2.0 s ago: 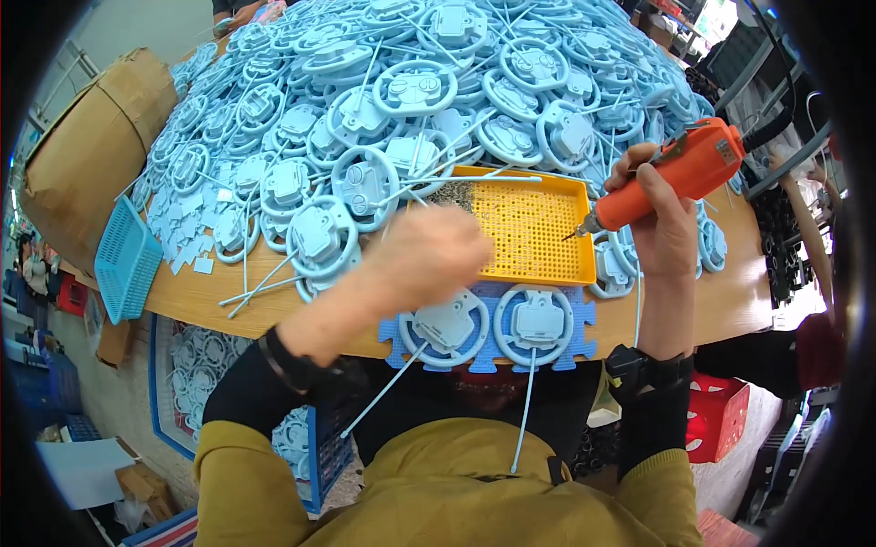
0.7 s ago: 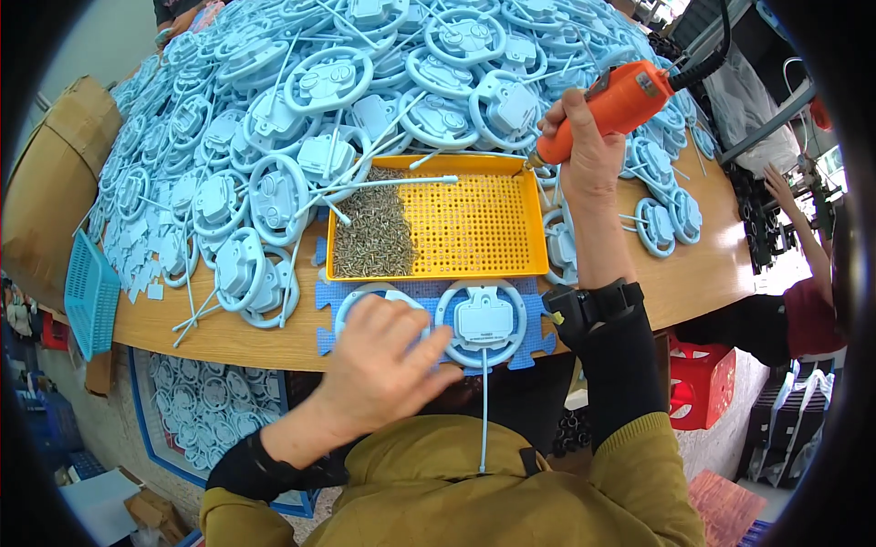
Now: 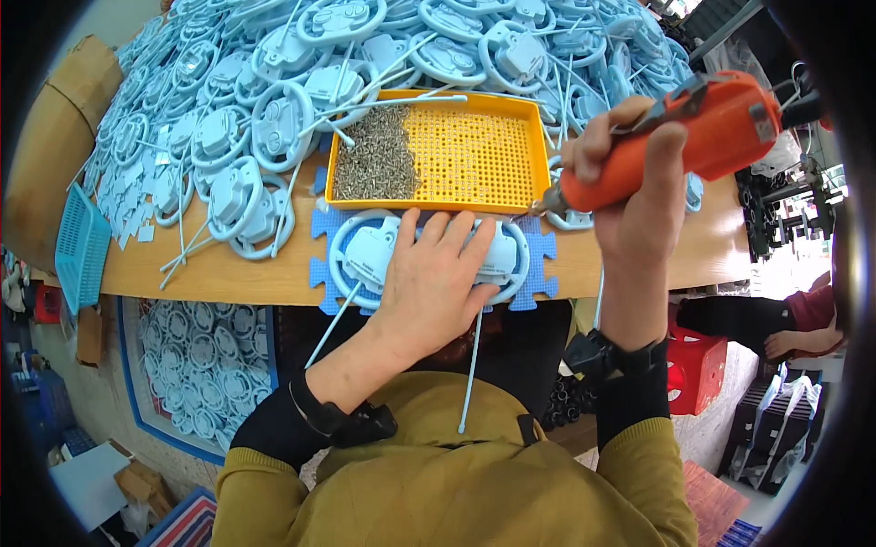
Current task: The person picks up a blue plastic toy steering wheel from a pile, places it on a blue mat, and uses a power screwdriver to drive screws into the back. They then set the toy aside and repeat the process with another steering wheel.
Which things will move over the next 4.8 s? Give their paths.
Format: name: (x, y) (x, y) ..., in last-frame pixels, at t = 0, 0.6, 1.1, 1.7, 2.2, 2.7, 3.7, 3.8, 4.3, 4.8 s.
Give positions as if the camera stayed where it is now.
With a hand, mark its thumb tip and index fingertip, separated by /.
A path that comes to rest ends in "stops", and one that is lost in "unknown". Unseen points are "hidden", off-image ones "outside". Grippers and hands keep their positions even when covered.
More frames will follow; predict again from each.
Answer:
orange power screwdriver: (671, 144) (637, 163) (629, 157) (608, 130) (610, 111) (596, 112) (483, 138) (478, 140) (523, 168) (581, 218)
blue toy steering wheel: (372, 257) (372, 257) (372, 257) (372, 257) (385, 259) (399, 265) (409, 259) (411, 257) (401, 258) (400, 260)
left hand: (487, 290)/(492, 225) (489, 285)/(491, 221) (487, 286)/(490, 221) (488, 283)/(491, 221) (407, 293)/(367, 228) (403, 296)/(377, 234) (420, 285)/(396, 229) (421, 285)/(396, 227) (424, 273)/(409, 256) (430, 294)/(416, 289)
right hand: (680, 130)/(619, 114) (600, 163)/(567, 153) (592, 165)/(561, 148) (546, 130)/(533, 135) (577, 105)/(556, 102) (562, 102)/(546, 108) (429, 168)/(427, 156) (411, 184)/(420, 160) (633, 190)/(471, 139) (728, 285)/(542, 168)

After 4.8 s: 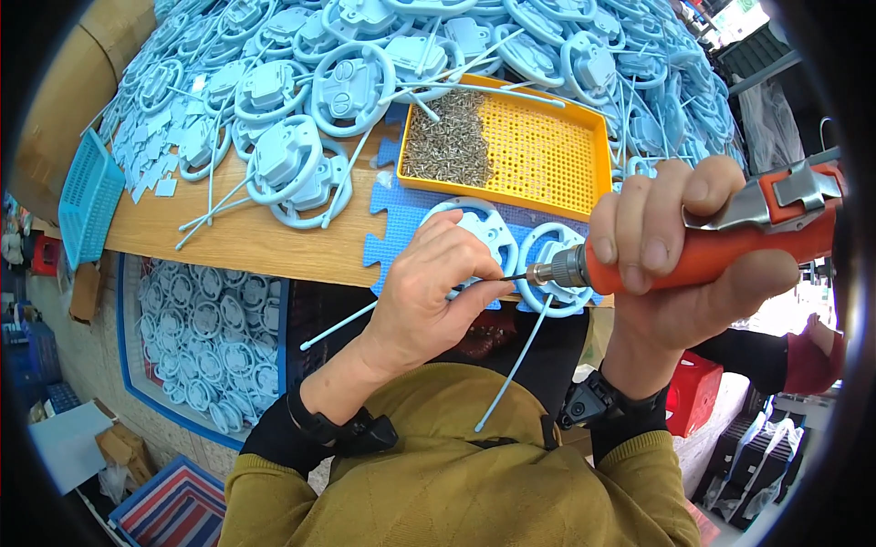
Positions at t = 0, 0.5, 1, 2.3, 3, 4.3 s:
orange power screwdriver: (712, 239) (704, 247) (669, 181) (693, 145) (709, 155) (714, 218)
blue toy steering wheel: (285, 157) (285, 157) (285, 157) (279, 158) (307, 199) (356, 315)
left hand: (500, 287)/(491, 279) (501, 285)/(490, 274) (489, 273)/(468, 211) (282, 203)/(255, 145) (323, 240)/(289, 174) (362, 339)/(333, 283)
right hand: (791, 304)/(697, 194) (773, 336)/(676, 214) (719, 227)/(602, 150) (699, 144)/(651, 124) (731, 155)/(674, 123) (681, 242)/(653, 190)

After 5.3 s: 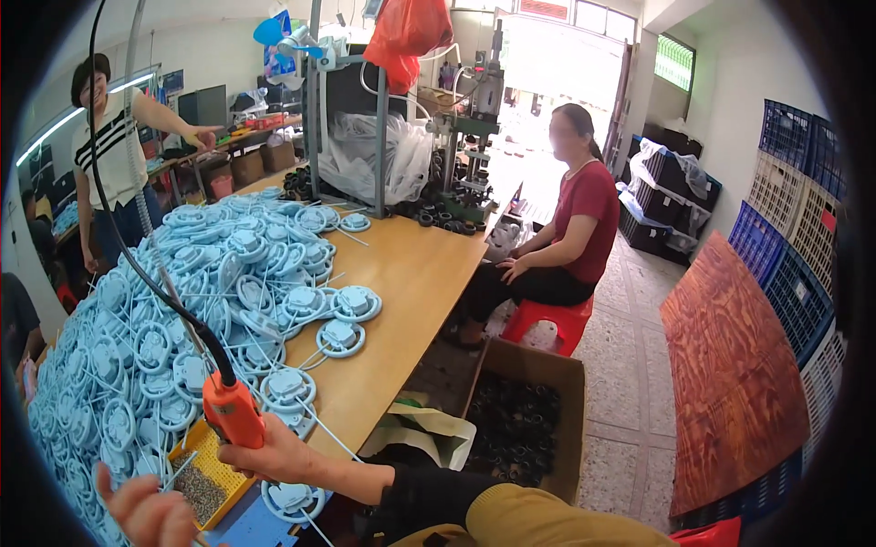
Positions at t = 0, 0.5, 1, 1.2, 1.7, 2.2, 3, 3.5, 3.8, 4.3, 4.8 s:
orange power screwdriver: (235, 414) (266, 410) (247, 409) (243, 410) (239, 395) (232, 371) (207, 387) (216, 367) (212, 391) (215, 402) (210, 403)
blue toy steering wheel: (116, 429) (116, 429) (116, 429) (116, 429) (116, 429) (116, 429) (104, 416) (134, 527) (226, 543) (223, 532) (237, 523)
right hand: (218, 449)/(216, 432) (242, 442)/(242, 430) (237, 432)/(231, 421) (236, 429)/(229, 417) (229, 413)/(225, 402) (218, 392)/(215, 374) (194, 424)/(198, 404) (202, 411)/(200, 394) (198, 406)/(200, 400) (205, 423)/(210, 418) (204, 417)/(205, 410)

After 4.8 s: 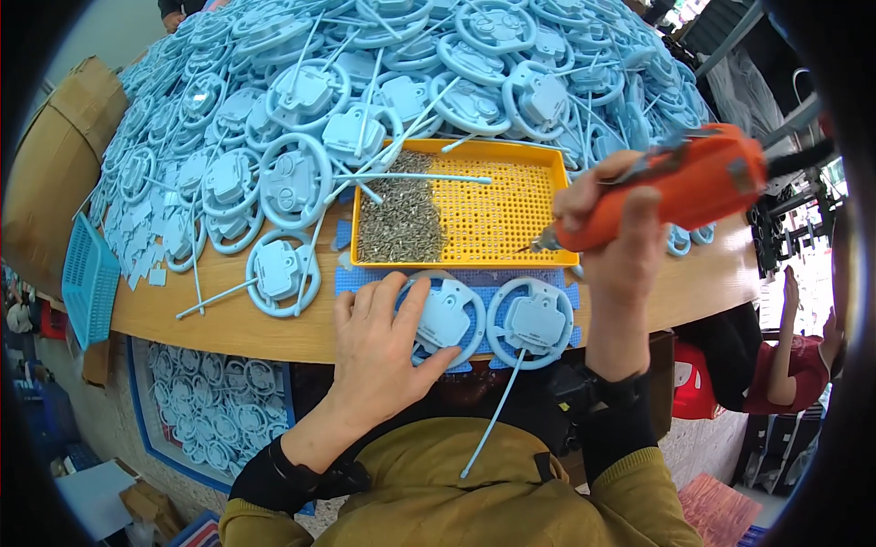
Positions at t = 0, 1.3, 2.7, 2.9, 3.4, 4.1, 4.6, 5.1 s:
orange power screwdriver: (660, 187) (653, 172) (671, 273) (611, 326) (564, 359) (660, 180) (620, 156) (661, 162)
blue toy steering wheel: (282, 272) (282, 272) (282, 272) (282, 272) (282, 272) (282, 272) (287, 263) (371, 337)
blue toy steering wheel: (439, 319) (247, 404) hidden hidden hidden hidden hidden hidden
blue toy steering wheel: (294, 179) (294, 179) (410, 334) (414, 319) (418, 323) (209, 393) hidden hidden
left hand: (450, 351)/(425, 286) (273, 412)/(233, 361) (388, 359)/(384, 336) (399, 351)/(390, 342) (402, 357)/(392, 345) (228, 413)/(241, 398) (281, 284)/(255, 240) (371, 363)/(335, 312)
right hand: (649, 196)/(602, 167) (650, 170)/(606, 148) (730, 322)/(604, 233) (614, 400)/(513, 290) (473, 432)/(471, 326) (657, 176)/(618, 151) (599, 152)/(573, 143) (642, 156)/(605, 136)

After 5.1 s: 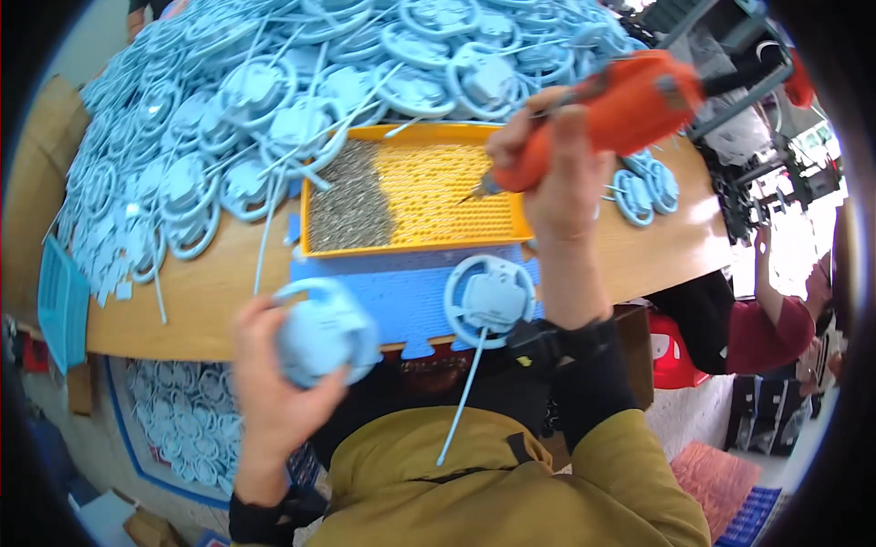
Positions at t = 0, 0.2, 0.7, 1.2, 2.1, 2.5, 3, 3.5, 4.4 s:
orange power screwdriver: (595, 120) (609, 163) (518, 210) (498, 194) (688, 217) (680, 190) (733, 269) (718, 269) (603, 110)
blue toy steering wheel: (490, 299) (490, 299) (490, 299) (490, 299) (471, 301) (189, 416) hidden hidden hidden
blue toy steering wheel: (324, 334) (383, 307) (385, 308) (386, 306) hidden hidden hidden hidden hidden
left hand: (327, 360)/(283, 311) (399, 330)/(368, 280) (399, 329)/(371, 276) (400, 330)/(372, 278) (490, 350)/(508, 284) (239, 433)/(187, 384) (409, 90)/(445, 27) (393, 49)/(442, 14) (159, 307)/(168, 276)
right hand: (572, 115)/(536, 103) (652, 175)/(535, 129) (459, 266)/(420, 211) (417, 260)/(407, 220) (690, 222)/(651, 189) (674, 201)/(636, 171) (728, 274)/(704, 242) (710, 277)/(688, 247) (571, 94)/(558, 91)

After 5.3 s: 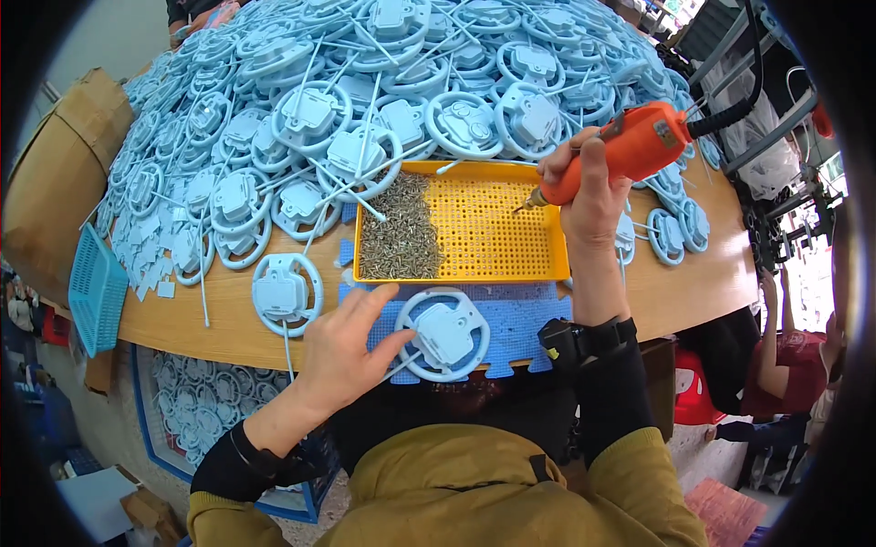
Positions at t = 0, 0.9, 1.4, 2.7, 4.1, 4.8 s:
orange power screwdriver: (616, 153) (673, 244) (701, 240) (706, 311) (641, 240) (637, 203)
blue toy steering wheel: (442, 334) (446, 354) (446, 354) (446, 354) (437, 338) (456, 328)
left hand: (406, 337)/(393, 297) (492, 299)/(483, 293) (500, 279)/(497, 275) (497, 343)/(499, 327) (460, 366)/(463, 334) (431, 354)/(425, 309)
right hand: (592, 139)/(580, 142) (715, 261)/(631, 204) (735, 259)/(661, 195) (763, 367)/(679, 273) (674, 283)/(591, 217) (633, 218)/(583, 186)

